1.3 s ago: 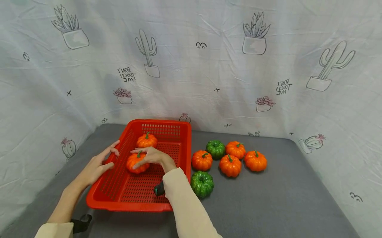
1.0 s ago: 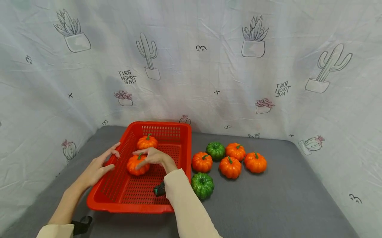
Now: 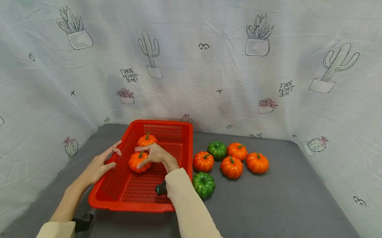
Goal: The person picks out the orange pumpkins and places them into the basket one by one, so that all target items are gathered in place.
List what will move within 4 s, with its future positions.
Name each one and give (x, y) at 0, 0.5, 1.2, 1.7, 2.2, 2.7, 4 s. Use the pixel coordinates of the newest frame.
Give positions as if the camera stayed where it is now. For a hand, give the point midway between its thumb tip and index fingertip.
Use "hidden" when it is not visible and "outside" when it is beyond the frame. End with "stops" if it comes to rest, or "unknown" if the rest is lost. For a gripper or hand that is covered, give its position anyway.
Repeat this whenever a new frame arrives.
right hand: (133, 160) (132, 161) (132, 162) (132, 161) (132, 163) (132, 162) (190, 139)

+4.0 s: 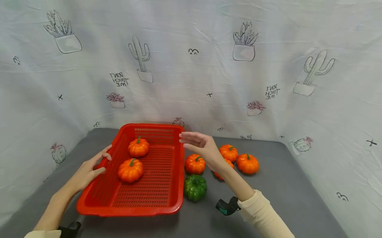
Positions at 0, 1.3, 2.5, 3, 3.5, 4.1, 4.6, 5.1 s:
orange pumpkin: (248, 164) (248, 164) (248, 164) (247, 164) (259, 161) (254, 159) (239, 150) (216, 142)
right hand: (180, 141) (246, 176) (245, 161) (244, 160) (254, 156) (249, 154) (233, 145) (211, 136)

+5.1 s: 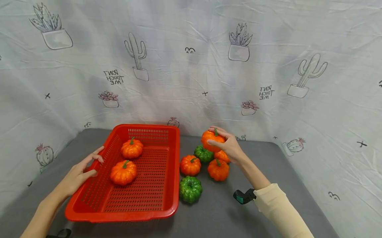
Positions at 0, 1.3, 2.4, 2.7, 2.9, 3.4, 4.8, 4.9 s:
orange pumpkin: (213, 141) (164, 146) (141, 183) (137, 185) (133, 187) (126, 188) (109, 200) (109, 199)
right hand: (207, 136) (154, 143) (129, 179) (124, 182) (120, 184) (113, 186) (100, 199) (100, 200)

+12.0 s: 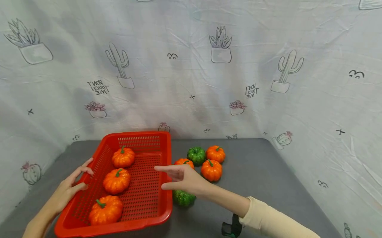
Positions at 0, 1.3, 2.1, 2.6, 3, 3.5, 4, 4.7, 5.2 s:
orange pumpkin: (211, 171) (211, 171) (211, 171) (211, 171) (211, 171) (211, 173) (213, 168) (209, 149) (195, 140)
right hand: (156, 178) (223, 166) (212, 162) (209, 166) (206, 169) (203, 174) (205, 167) (201, 145) (187, 136)

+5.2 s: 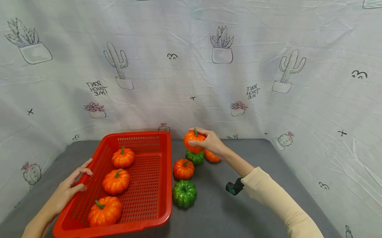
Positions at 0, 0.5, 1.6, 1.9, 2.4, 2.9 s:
orange pumpkin: (195, 141) (176, 137) (148, 149) stops
right hand: (187, 137) (167, 133) (139, 147) (137, 149) stops

